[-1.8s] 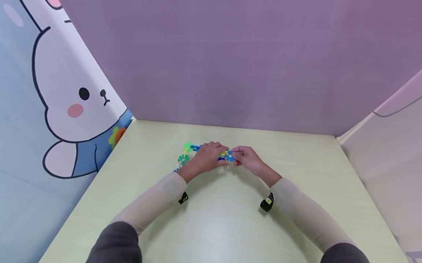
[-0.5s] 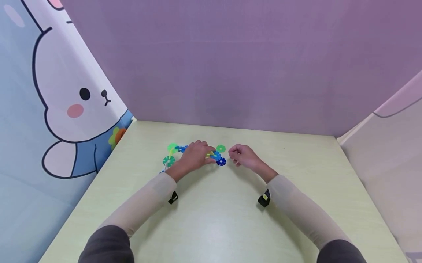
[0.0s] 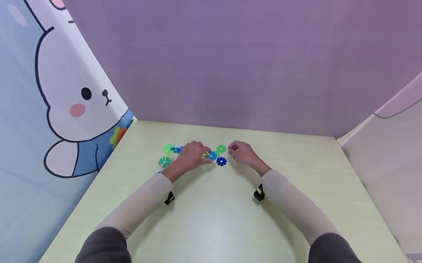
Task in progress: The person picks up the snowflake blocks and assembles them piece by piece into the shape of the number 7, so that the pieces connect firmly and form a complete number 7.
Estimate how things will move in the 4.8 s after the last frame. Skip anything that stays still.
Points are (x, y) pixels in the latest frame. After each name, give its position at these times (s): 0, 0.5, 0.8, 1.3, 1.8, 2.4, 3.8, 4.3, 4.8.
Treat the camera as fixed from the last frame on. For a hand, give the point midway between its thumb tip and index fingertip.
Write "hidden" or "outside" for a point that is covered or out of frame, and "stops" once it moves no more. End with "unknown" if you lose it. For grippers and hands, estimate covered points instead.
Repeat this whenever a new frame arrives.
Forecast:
right hand: (227, 150) (224, 147) (221, 147) (223, 149) (225, 149) (224, 152) (220, 159) (219, 159) (217, 157)

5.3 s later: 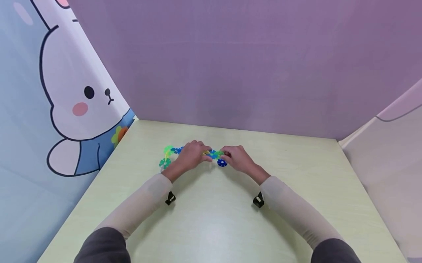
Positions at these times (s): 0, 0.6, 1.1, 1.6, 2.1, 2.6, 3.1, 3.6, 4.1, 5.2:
dark blue snowflake block: (222, 162) (222, 162) (223, 161) (223, 159) (223, 159) (225, 158) (227, 156) (227, 156) (226, 153) (225, 158)

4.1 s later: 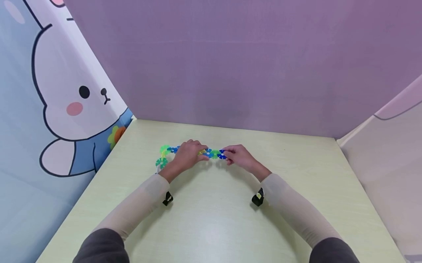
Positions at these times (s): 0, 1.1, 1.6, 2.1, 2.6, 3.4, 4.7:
multicolored snowflake block chain: (175, 150) (172, 154) (173, 158) (170, 161) (170, 162) (169, 160) (170, 158)
green snowflake block: (216, 153) (214, 158) (214, 165) (212, 169) (211, 169) (211, 168) (213, 162)
dark blue snowflake block: (223, 154) (222, 160) (221, 167) (219, 170) (218, 171) (217, 170) (220, 163)
green snowflake block: (214, 156) (214, 156) (214, 156) (214, 156) (214, 156) (215, 155) (231, 163)
left hand: (207, 155) (205, 159) (205, 165) (203, 169) (202, 169) (202, 169) (204, 163)
right hand: (221, 153) (220, 155) (223, 149) (220, 149) (214, 155) (215, 156) (230, 166)

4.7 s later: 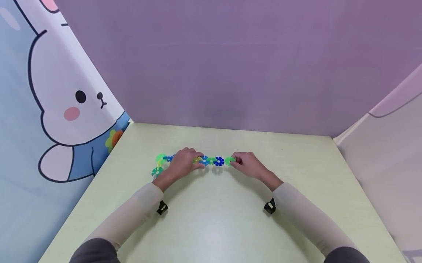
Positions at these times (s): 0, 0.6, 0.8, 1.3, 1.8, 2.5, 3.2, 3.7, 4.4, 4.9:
multicolored snowflake block chain: (169, 159) (173, 158) (173, 158) (176, 156) (176, 155) (180, 154) (185, 154) (196, 151) (201, 147) (205, 146)
green snowflake block: (212, 161) (215, 160) (215, 160) (217, 160) (217, 160) (220, 159) (224, 159) (229, 161) (234, 159) (235, 163)
dark blue snowflake block: (219, 161) (222, 161) (222, 161) (223, 161) (223, 161) (226, 160) (231, 161) (236, 165) (241, 162) (241, 167)
green snowflake block: (229, 161) (232, 160) (231, 160) (233, 160) (232, 160) (235, 160) (240, 161) (244, 167) (249, 165) (249, 170)
left hand: (203, 162) (205, 162) (206, 161) (208, 161) (208, 161) (211, 160) (213, 155) (192, 147) (183, 148) (185, 143)
right hand: (229, 164) (231, 164) (230, 164) (232, 164) (232, 165) (233, 165) (238, 166) (242, 170) (246, 170) (246, 172)

